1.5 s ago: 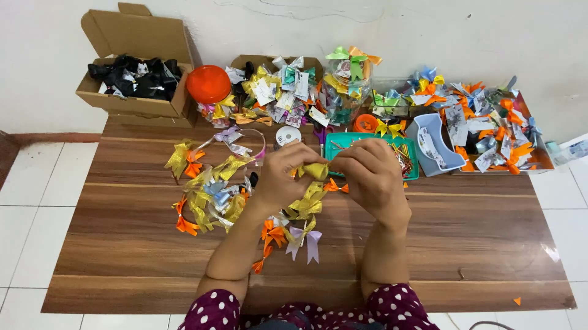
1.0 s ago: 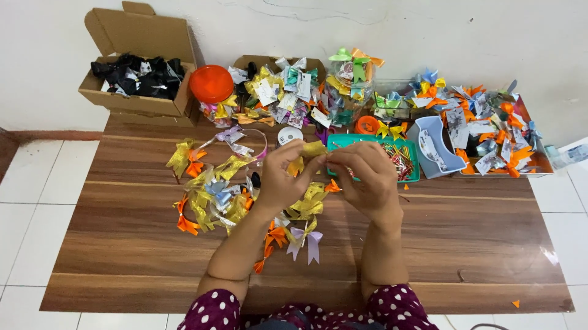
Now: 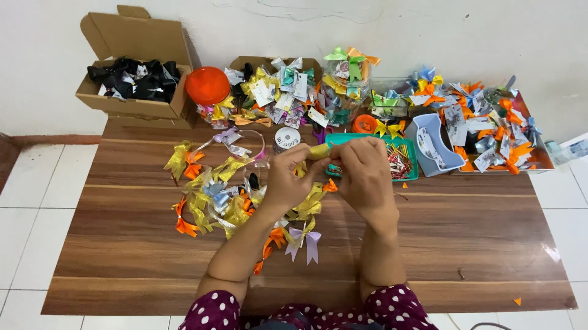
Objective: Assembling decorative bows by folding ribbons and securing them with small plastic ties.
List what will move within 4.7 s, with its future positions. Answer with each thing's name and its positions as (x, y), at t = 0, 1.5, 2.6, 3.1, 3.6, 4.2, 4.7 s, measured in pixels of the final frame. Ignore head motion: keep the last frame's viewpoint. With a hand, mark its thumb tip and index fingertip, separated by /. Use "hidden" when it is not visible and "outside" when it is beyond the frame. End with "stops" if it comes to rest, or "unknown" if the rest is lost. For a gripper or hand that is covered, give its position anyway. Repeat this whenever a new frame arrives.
gold ribbon bow: (318, 152) (323, 148) (319, 138) (333, 142) (339, 144) (337, 144) (333, 152)
left hand: (329, 159)/(327, 162) (322, 148)/(314, 144) (321, 142)/(312, 143) (323, 149)/(318, 131) (317, 142)/(315, 143) (327, 150)/(331, 154) (331, 154)/(328, 155)
right hand: (334, 148)/(330, 158) (318, 160)/(339, 114) (317, 155)/(341, 114) (338, 137)/(341, 127) (326, 150)/(355, 111) (327, 157)/(348, 112) (321, 170)/(338, 117)

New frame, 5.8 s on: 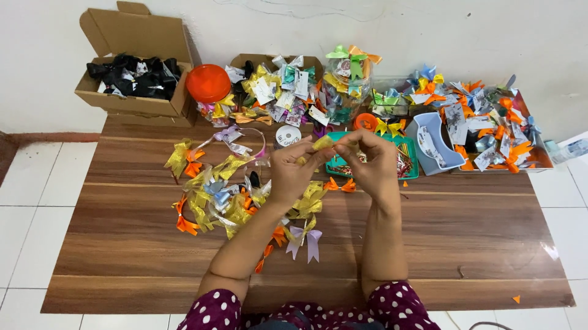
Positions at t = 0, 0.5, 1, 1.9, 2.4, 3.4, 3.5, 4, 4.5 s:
gold ribbon bow: (324, 145) (323, 146) (320, 135) (330, 139) (331, 140) (310, 126) (309, 126) (303, 130) (307, 127)
small printed paper tag: hidden hidden hidden hidden hidden (427, 136) (426, 135) (432, 136) (454, 113)
left hand: (333, 151)/(327, 151) (333, 152)/(331, 148) (317, 137)/(317, 137) (332, 148)/(325, 139) (332, 150)/(328, 146) (311, 132)/(311, 136) (312, 134)/(309, 135) (307, 134)/(303, 131) (308, 137)/(308, 131)
right hand: (336, 145)/(335, 145) (334, 140)/(333, 138) (320, 149)/(347, 112) (335, 139)/(347, 115) (337, 138)/(349, 120) (425, 139)/(431, 147) (424, 140)/(429, 149) (442, 146)/(441, 144) (454, 116)/(457, 124)

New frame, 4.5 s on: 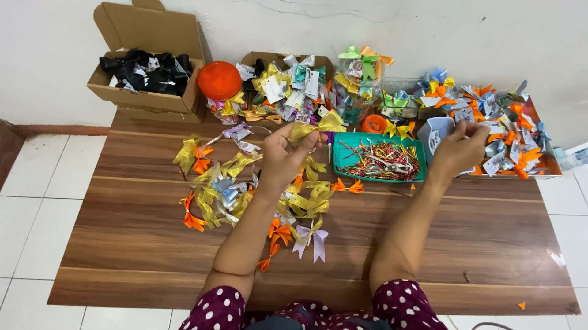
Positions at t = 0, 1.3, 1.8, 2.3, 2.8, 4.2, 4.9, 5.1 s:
gold ribbon bow: (317, 127) (320, 129) (330, 134) (331, 133) (337, 142) (341, 145) (343, 144) (338, 139)
small printed paper tag: (464, 117) (329, 151) (338, 148) (335, 155) hidden (349, 163) (346, 170) (344, 167)
left hand: (318, 137)/(318, 131) (321, 140)/(316, 136) (325, 147)/(324, 149) (326, 146)/(322, 160) (337, 155)/(338, 153) (335, 153)/(338, 155) (341, 154)/(339, 144) (341, 150)/(335, 146)
right hand: (464, 121)/(467, 129) (338, 147)/(339, 134) (344, 139)/(350, 137) (342, 137)/(358, 124) (343, 141)/(340, 145) (354, 151)/(356, 133) (341, 151)/(347, 131) (343, 146)/(349, 128)

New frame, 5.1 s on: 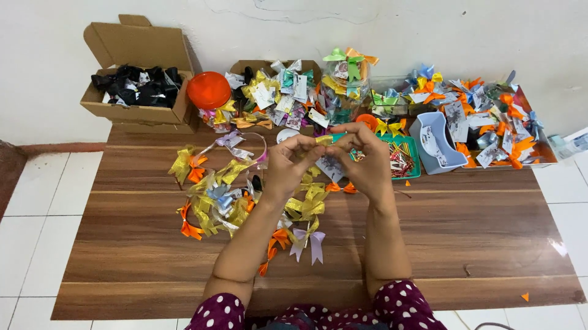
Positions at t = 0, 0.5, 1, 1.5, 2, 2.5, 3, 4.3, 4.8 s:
gold ribbon bow: (323, 140) (327, 140) (325, 138) (319, 132) (309, 134) (309, 135) (310, 120) (288, 87) (288, 87)
small printed paper tag: (331, 167) (332, 162) (327, 160) (323, 152) (317, 151) (317, 150) (315, 133) (292, 103) (292, 103)
gold ribbon strip: hidden hidden hidden hidden hidden hidden hidden (302, 172) (301, 153)
left hand: (327, 150)/(321, 147) (326, 154)/(318, 141) (314, 145)/(315, 149) (315, 143)/(314, 147) (305, 147)/(303, 151) (307, 146)/(305, 150) (274, 120)/(277, 123) (275, 127)/(276, 130) (305, 160)/(299, 139)
right hand: (328, 147)/(333, 128) (332, 148)/(340, 115) (325, 149)/(335, 112) (328, 148)/(340, 110) (330, 149)/(335, 113) (332, 148)/(336, 114) (323, 138)/(326, 130) (298, 167)/(295, 164) (308, 146)/(307, 147)

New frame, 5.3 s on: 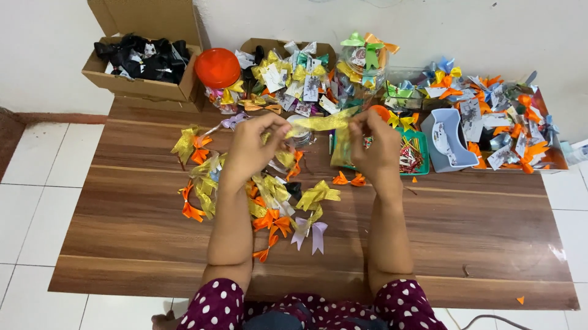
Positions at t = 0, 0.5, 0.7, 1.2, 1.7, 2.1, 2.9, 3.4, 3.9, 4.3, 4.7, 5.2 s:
gold ribbon strip: (322, 123) (321, 134) (329, 144) (376, 145) (386, 147) (367, 132) (330, 104) (323, 148) (286, 146) (288, 196) stops
gold ribbon strip: (342, 148) (326, 168) (320, 176) (337, 203) (331, 212) stops
orange ribbon bow: (349, 180) (349, 180) (349, 180) (349, 180) (349, 180) (349, 180) (349, 180) (349, 180) (349, 180) (334, 165) (318, 149) (339, 137)
left hand: (291, 129)/(295, 131) (306, 135)/(313, 134) (326, 146)/(329, 148) (321, 162)/(324, 160) (311, 180)/(325, 180) (329, 173)/(335, 174) (298, 128)/(293, 92) (298, 122)/(316, 112) (236, 130)/(250, 114) (268, 151)/(271, 130) (284, 144)/(283, 124) (325, 145)/(328, 143)
right hand: (352, 123)/(351, 125) (317, 148)/(348, 92) (340, 143)/(337, 141) (419, 122)/(415, 126) (433, 108)/(441, 108) (324, 182)/(321, 156) (360, 137)/(359, 154) (338, 167)/(338, 174) (358, 174)/(355, 162) (339, 167)/(340, 167) (318, 139)/(318, 137) (359, 127)/(361, 128)

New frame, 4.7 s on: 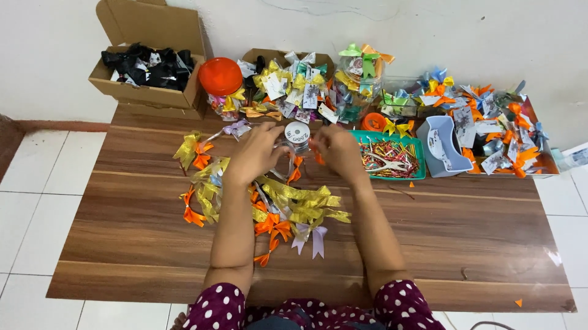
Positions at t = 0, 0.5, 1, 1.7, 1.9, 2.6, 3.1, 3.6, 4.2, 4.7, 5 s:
orange ribbon bow: (318, 153) (340, 140) (332, 146) (339, 146) (337, 148) (338, 158) (337, 164) (340, 170) (337, 165) (332, 161) (334, 161)
left hand: (285, 149)/(284, 129) (325, 149)/(328, 146) (337, 155)/(335, 137) (336, 156)/(337, 137) (329, 152)/(335, 143) (327, 156)/(335, 162) (332, 167)/(330, 156) (331, 174)/(331, 164) (332, 167)/(332, 162) (329, 165)/(327, 160) (328, 165)/(329, 159)
right hand: (318, 144)/(318, 142) (358, 132)/(360, 133) (349, 133)/(339, 137) (341, 145)/(340, 143) (339, 145)/(338, 143) (339, 161)/(339, 158) (338, 164)/(339, 161) (336, 180)/(339, 175) (340, 169)/(340, 169) stops

